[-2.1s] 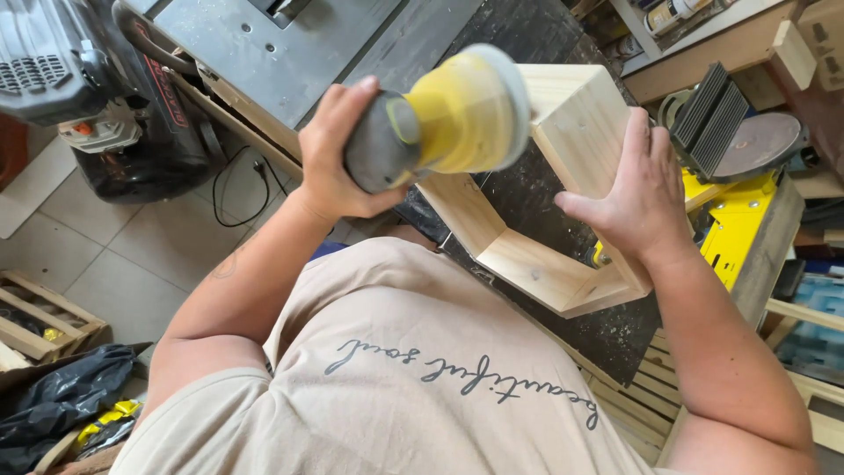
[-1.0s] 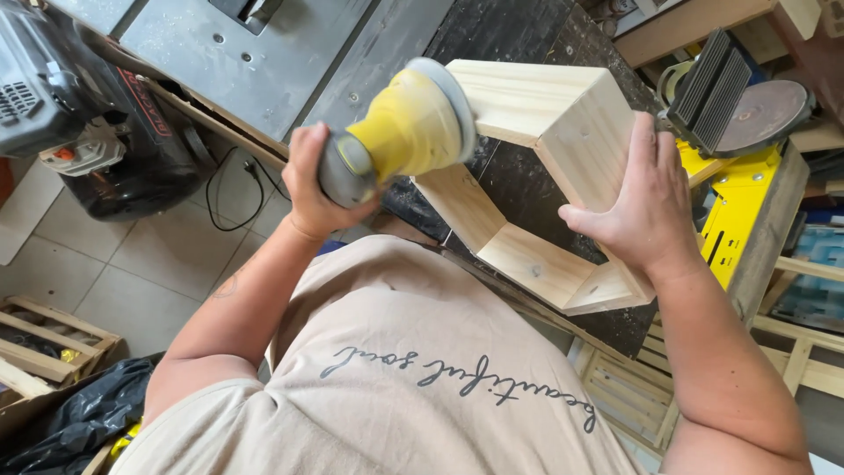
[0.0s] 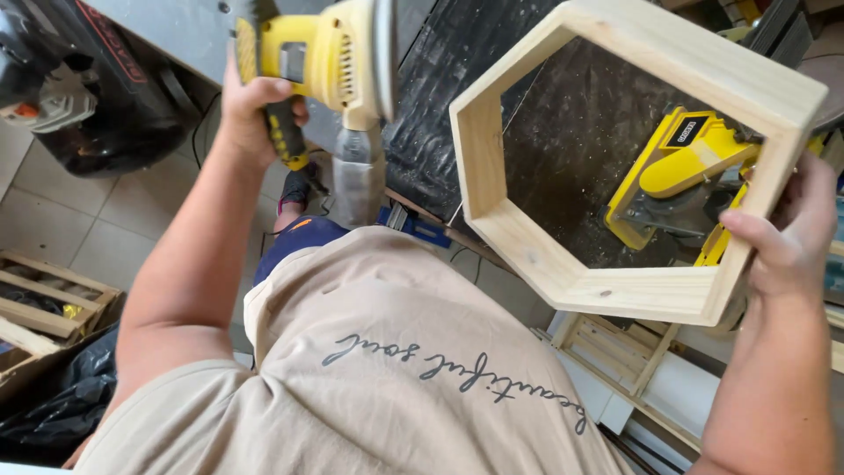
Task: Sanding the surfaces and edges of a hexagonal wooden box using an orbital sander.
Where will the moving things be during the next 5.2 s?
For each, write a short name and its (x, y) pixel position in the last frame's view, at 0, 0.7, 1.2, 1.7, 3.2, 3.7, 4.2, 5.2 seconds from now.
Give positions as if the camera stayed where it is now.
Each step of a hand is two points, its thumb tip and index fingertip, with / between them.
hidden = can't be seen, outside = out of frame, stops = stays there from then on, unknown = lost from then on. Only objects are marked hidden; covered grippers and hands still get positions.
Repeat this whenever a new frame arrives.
yellow orbital sander: (327, 69) outside outside outside hidden hidden outside hidden
hexagonal wooden box: (630, 165) (507, 131) (505, 134) (485, 129) (481, 129) (481, 133) (477, 140) (474, 137)
left hand: (291, 86)/(279, 47) outside outside outside unknown
right hand: (726, 214)/(781, 146) (586, 202)/(568, 188) (578, 167)/(619, 161) (564, 136)/(577, 146) (557, 137)/(572, 138) (557, 139)/(574, 142) stops

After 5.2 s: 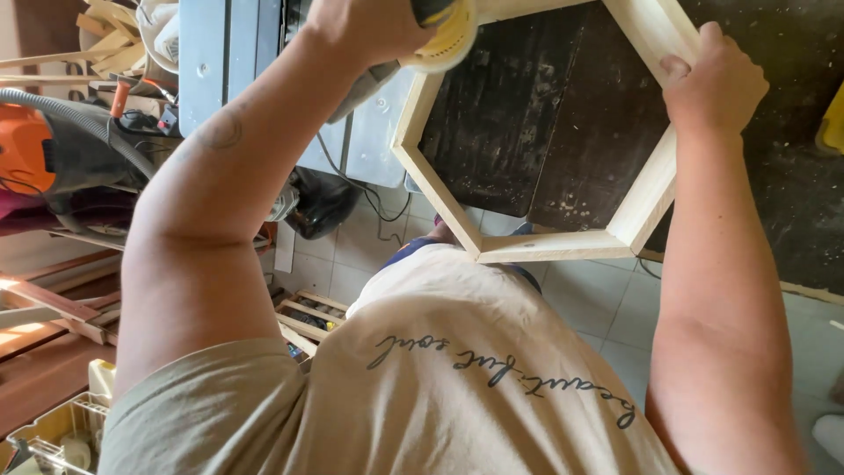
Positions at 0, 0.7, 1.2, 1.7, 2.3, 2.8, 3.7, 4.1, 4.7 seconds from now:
yellow orbital sander: hidden (451, 68) (391, 107) (369, 168) (361, 166) (364, 170) (381, 121) (398, 60) (384, 114)
hexagonal wooden box: (543, 112) (544, 119) (546, 118) (557, 116) (557, 115) (559, 114) (559, 119) stops
right hand: (672, 55)/(702, 59) (667, 67)/(702, 63) (675, 64)/(710, 60) (678, 57)/(715, 42) (680, 53)/(717, 42) (683, 52)/(720, 46) (678, 61)/(715, 55) (680, 65)/(708, 60) (675, 63)/(708, 59)

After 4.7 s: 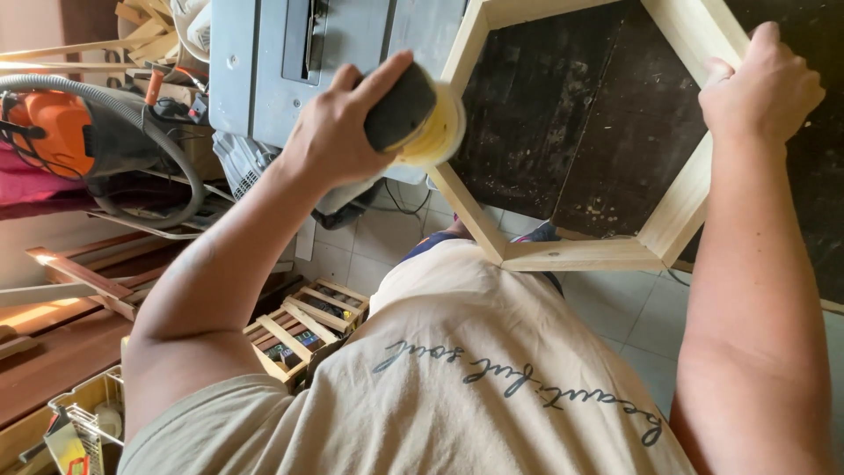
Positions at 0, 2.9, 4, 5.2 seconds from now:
yellow orbital sander: (409, 116) (304, 146) (309, 143) (311, 151)
hexagonal wooden box: (583, 121) (622, 126) (632, 121) (631, 113)
left hand: (395, 137)/(404, 50) (294, 136)/(292, 138) (299, 142)/(292, 144) (303, 142)/(286, 163)
right hand: (720, 64)/(758, 61) (529, 196)/(547, 189) (541, 203)/(556, 187) (552, 195)/(556, 175)

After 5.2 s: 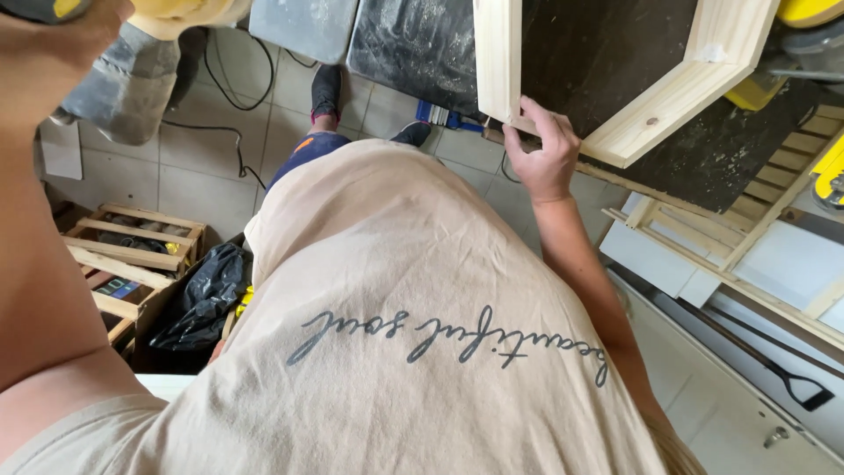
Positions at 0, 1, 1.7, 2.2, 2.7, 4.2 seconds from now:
yellow orbital sander: (139, 16) (169, 4) (171, 6) outside outside (519, 35)
hexagonal wooden box: (613, 42) (616, 41) (616, 38) (614, 33) (607, 43) (592, 35)
left hand: outside/(86, 34) outside outside/(113, 1) outside (289, 29)/outside (479, 56)/outside
right hand: (510, 122)/(523, 101) (515, 114)/(516, 105) (507, 115)/(518, 129) (509, 133)/(521, 144) (540, 161)/(552, 128) (674, 78)/(725, 52)

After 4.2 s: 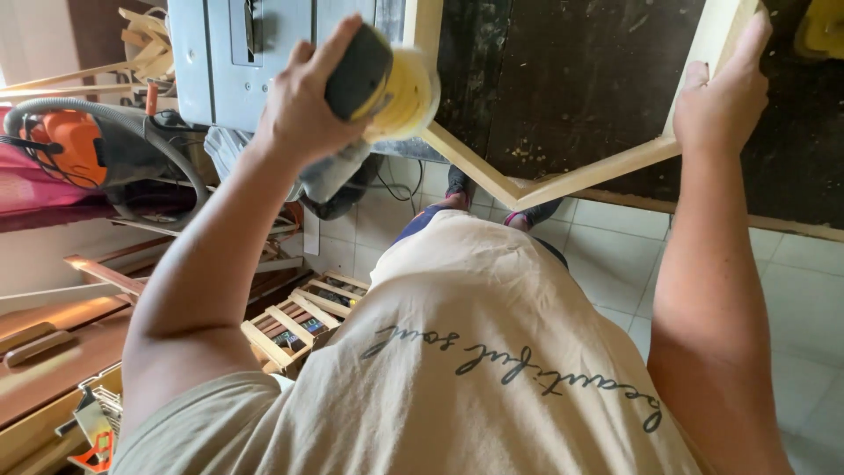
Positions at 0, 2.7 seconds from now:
yellow orbital sander: (376, 86) outside
left hand: (363, 109)/(354, 19) outside
right hand: (711, 65)/(763, 9) (710, 2)/outside

